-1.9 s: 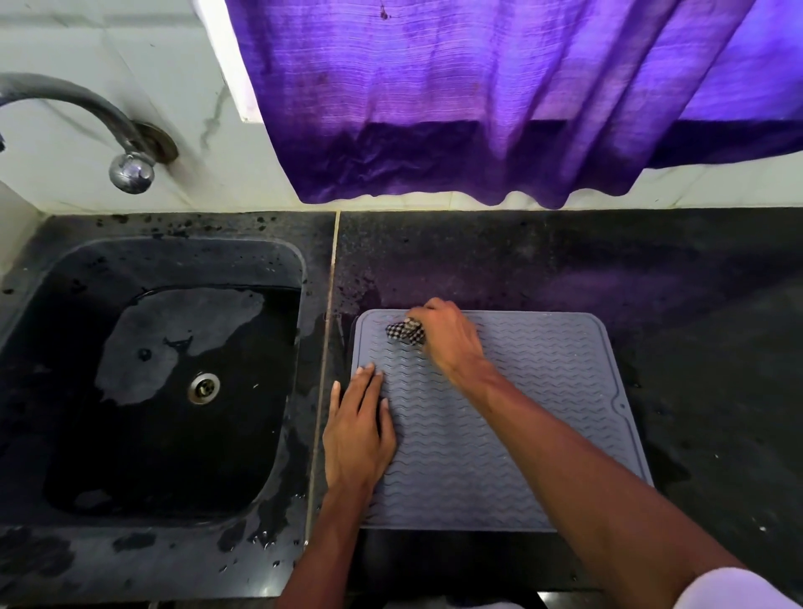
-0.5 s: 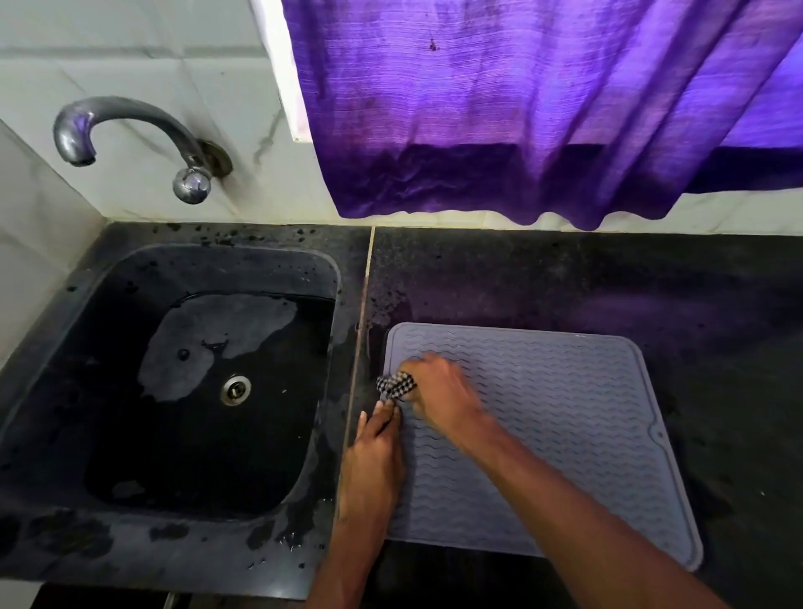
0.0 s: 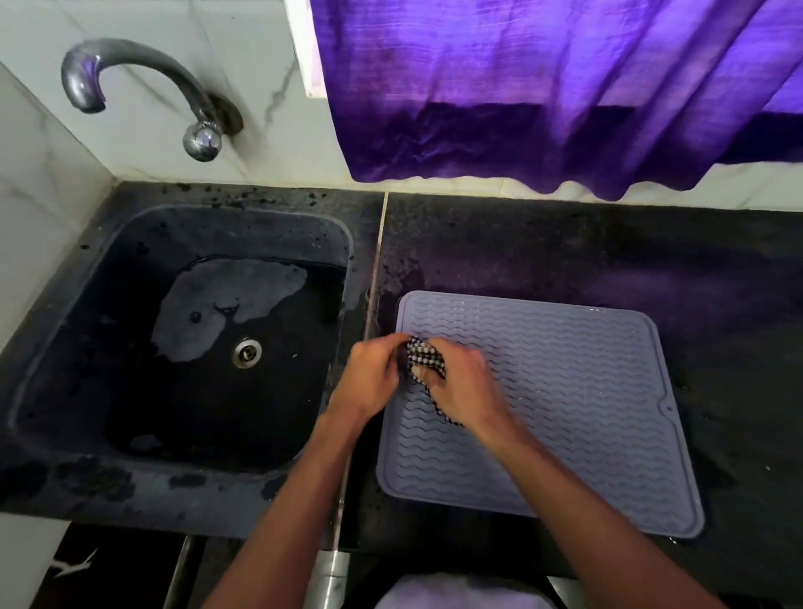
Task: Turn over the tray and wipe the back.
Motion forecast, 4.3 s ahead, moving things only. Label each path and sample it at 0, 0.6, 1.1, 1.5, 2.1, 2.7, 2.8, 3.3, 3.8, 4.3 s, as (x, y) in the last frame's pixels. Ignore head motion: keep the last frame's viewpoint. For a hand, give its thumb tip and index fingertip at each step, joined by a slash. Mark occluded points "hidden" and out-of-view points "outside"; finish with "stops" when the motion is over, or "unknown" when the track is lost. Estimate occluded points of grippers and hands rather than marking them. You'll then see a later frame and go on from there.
black and white checkered cloth: (424, 360) (529, 387) (592, 378) (475, 403) (631, 402) (486, 415) (522, 416) (641, 417) (461, 419) (660, 422)
left hand: (387, 358)/(409, 332) (413, 375)/(406, 350) (419, 384)/(414, 355) (422, 411)/(415, 373) (427, 411)/(418, 374) (412, 437)/(402, 409) (412, 436)/(402, 410) (419, 432)/(404, 412) (423, 438)/(403, 417) (428, 432)/(404, 415)
right hand: (417, 371)/(419, 351) (546, 392)/(523, 378) (606, 393)/(591, 370) (502, 408)/(475, 378) (655, 410)/(630, 389) (515, 421)/(489, 387) (548, 427)/(522, 389) (657, 435)/(644, 409) (487, 428)/(467, 392) (666, 432)/(656, 411)

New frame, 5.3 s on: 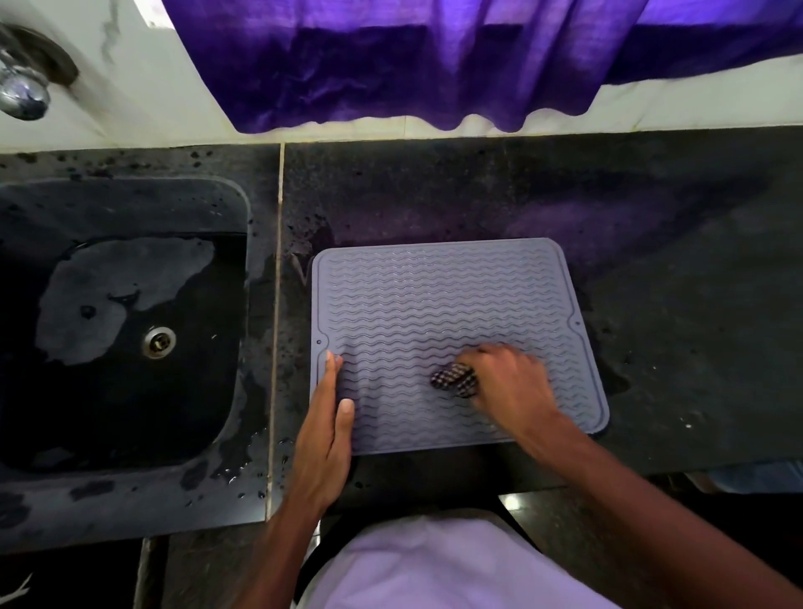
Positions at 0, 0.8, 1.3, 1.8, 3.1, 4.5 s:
black and white checkered cloth: (457, 379) (339, 401) (487, 383) (433, 390) (330, 442) (407, 441)
left hand: (346, 396)/(334, 356) (305, 376)/(311, 339) (314, 373)/(321, 340) (303, 372)/(313, 336) (296, 357)/(313, 336) (326, 367)/(333, 341)
right hand: (474, 392)/(455, 363) (366, 418)/(347, 380) (503, 397)/(482, 362) (451, 414)/(428, 377) (355, 464)/(338, 429) (434, 454)/(409, 423)

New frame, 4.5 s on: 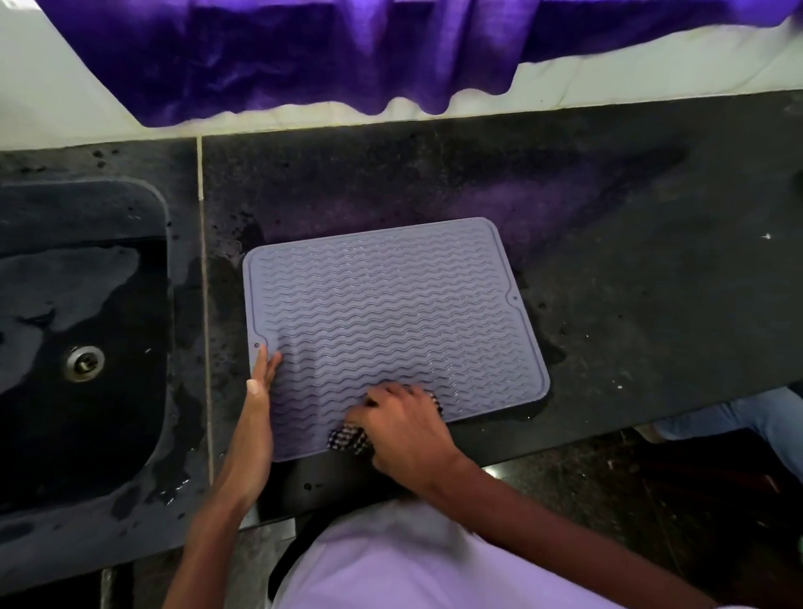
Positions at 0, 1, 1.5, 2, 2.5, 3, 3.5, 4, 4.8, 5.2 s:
black and white checkered cloth: (351, 437) (304, 302) (413, 284) (461, 256) (296, 258) (423, 249) (476, 220) (462, 233) (382, 239) (301, 250)
left hand: (256, 373)/(268, 344) (296, 328)/(278, 305) (298, 329)/(280, 309) (298, 325)/(281, 307) (295, 323)/(279, 304) (294, 323)/(281, 306) (295, 325)/(280, 305) (306, 325)/(282, 304) (312, 328)/(283, 303) (306, 328)/(274, 303)
right hand: (380, 446)/(352, 418) (314, 326)/(295, 291) (427, 298)/(407, 268) (460, 266)/(456, 242) (295, 264)/(292, 247) (414, 251)/(410, 230) (482, 235)/(467, 204) (483, 243)/(454, 224) (400, 251)/(374, 228) (319, 256)/(287, 238)

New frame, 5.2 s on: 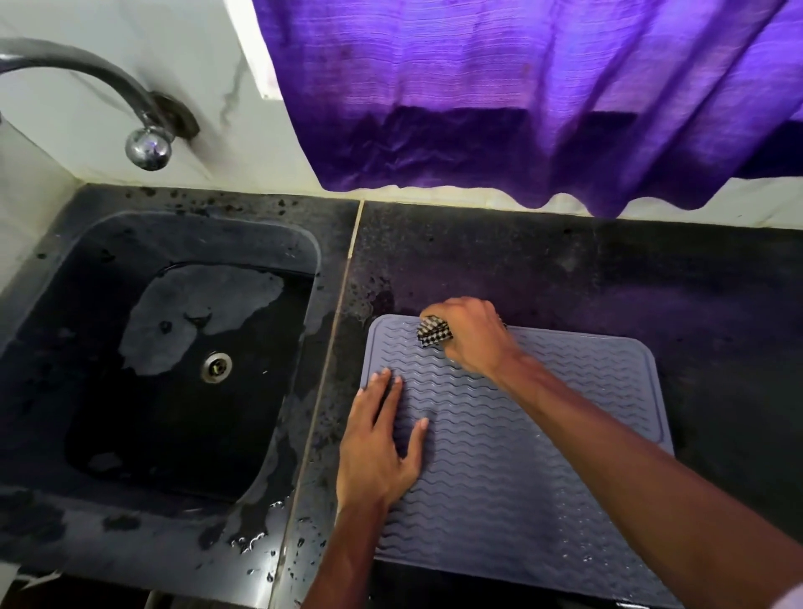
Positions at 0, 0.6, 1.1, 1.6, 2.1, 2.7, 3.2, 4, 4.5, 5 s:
black and white checkered cloth: (434, 331) (424, 312) (390, 317) (400, 339) (398, 346) (396, 420) (403, 355) (412, 367) (397, 352) (440, 355)
left hand: (420, 418)/(395, 379) (426, 417)/(400, 379) (430, 419)/(401, 378) (404, 413)/(397, 388) (368, 437)/(367, 419) (361, 436)/(354, 436) (386, 415)/(383, 392) (401, 415)/(389, 388) (402, 411)/(390, 388) (403, 408)/(390, 389)
right hand: (450, 342)/(424, 316) (431, 322)/(412, 300) (398, 328)/(377, 313) (396, 357)/(386, 337) (384, 335)/(388, 328) (372, 419)/(377, 416) (417, 394)/(411, 350) (413, 373)/(410, 336) (425, 349)/(393, 315) (430, 338)/(426, 321)

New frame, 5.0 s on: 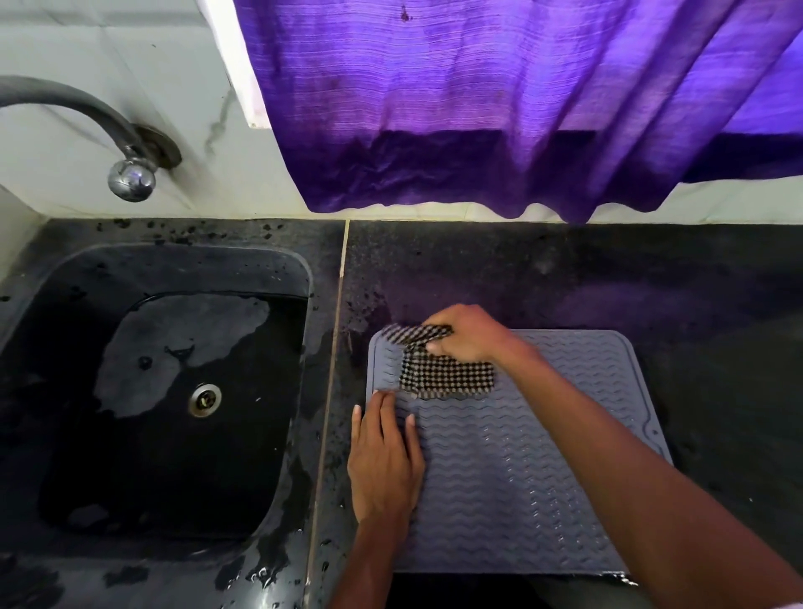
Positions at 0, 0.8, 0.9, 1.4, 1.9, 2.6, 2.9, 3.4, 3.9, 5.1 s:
black and white checkered cloth: (437, 362) (484, 342) (481, 343) (440, 345) (431, 359) (587, 325) (502, 357) (608, 348) (537, 358) (623, 336)
left hand: (407, 417)/(391, 400) (408, 417)/(392, 401) (407, 418)/(391, 401) (409, 418)/(394, 401) (407, 423)/(391, 402) (419, 422)/(397, 395) (452, 408)/(425, 366) stops
right hand: (427, 346)/(420, 330) (475, 364)/(488, 335) (474, 362)/(486, 335) (433, 360)/(446, 333) (436, 379)/(436, 341) (569, 342)/(590, 309) (530, 386)/(507, 347) (616, 366)/(608, 335) (566, 390)/(545, 347) (626, 351)/(620, 321)

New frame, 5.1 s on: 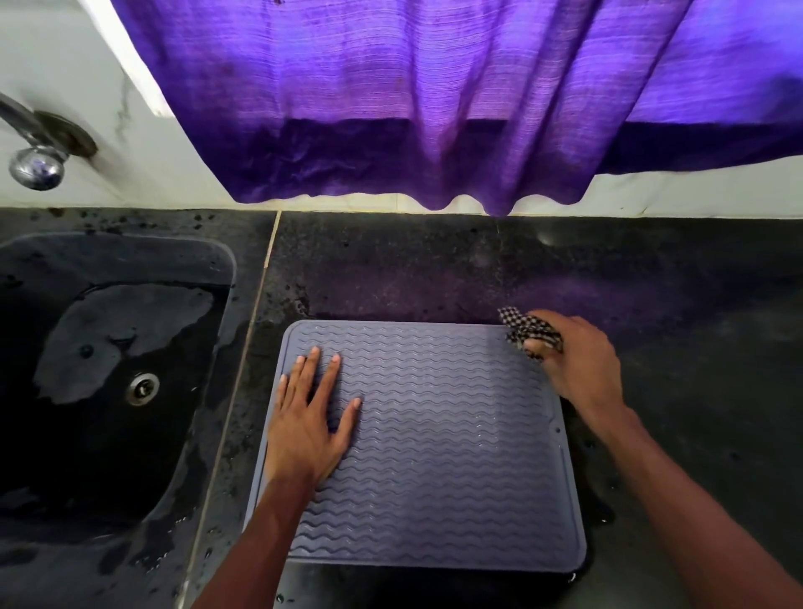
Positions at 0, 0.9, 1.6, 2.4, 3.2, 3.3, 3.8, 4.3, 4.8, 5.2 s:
black and white checkered cloth: (531, 331) (467, 336) (427, 342) (383, 348) (348, 347) (339, 346) (304, 343) (295, 347) (297, 374) (293, 397)
left hand: (353, 401)/(332, 357) (354, 401)/(332, 358) (354, 400)/(331, 357) (353, 400)/(329, 356) (320, 407)/(307, 373) (317, 407)/(309, 377) (317, 407)/(310, 376) (301, 399)/(295, 367) (266, 404)/(259, 373) (268, 431)/(264, 417)
right hand: (533, 347)/(528, 316) (482, 355)/(471, 321) (434, 357)/(430, 325) (400, 367)/(387, 327) (358, 363)/(350, 333) (346, 361)/(339, 333) (319, 352)/(305, 322) (305, 360)/(291, 329) (307, 386)/(297, 350) (307, 413)/(294, 375)

